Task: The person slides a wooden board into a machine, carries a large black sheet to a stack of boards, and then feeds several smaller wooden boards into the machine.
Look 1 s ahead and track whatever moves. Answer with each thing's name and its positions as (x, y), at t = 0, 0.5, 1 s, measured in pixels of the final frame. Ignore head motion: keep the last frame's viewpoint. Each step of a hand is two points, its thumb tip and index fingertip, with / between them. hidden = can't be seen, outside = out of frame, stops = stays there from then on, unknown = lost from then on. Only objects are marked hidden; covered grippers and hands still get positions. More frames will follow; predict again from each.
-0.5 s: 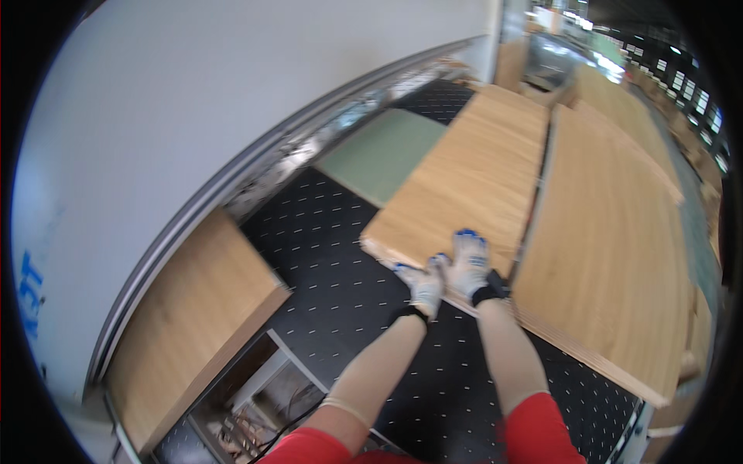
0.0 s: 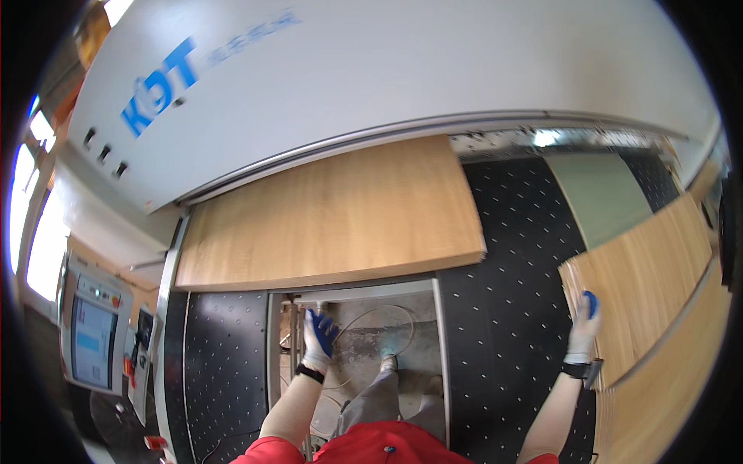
long wooden board: (337, 218) (308, 237) (343, 286)
left hand: (306, 312)/(315, 309) (285, 285)/(304, 287) (279, 323)/(298, 312)
right hand: (586, 297)/(585, 294) (501, 252)/(504, 247) (508, 367)/(513, 358)

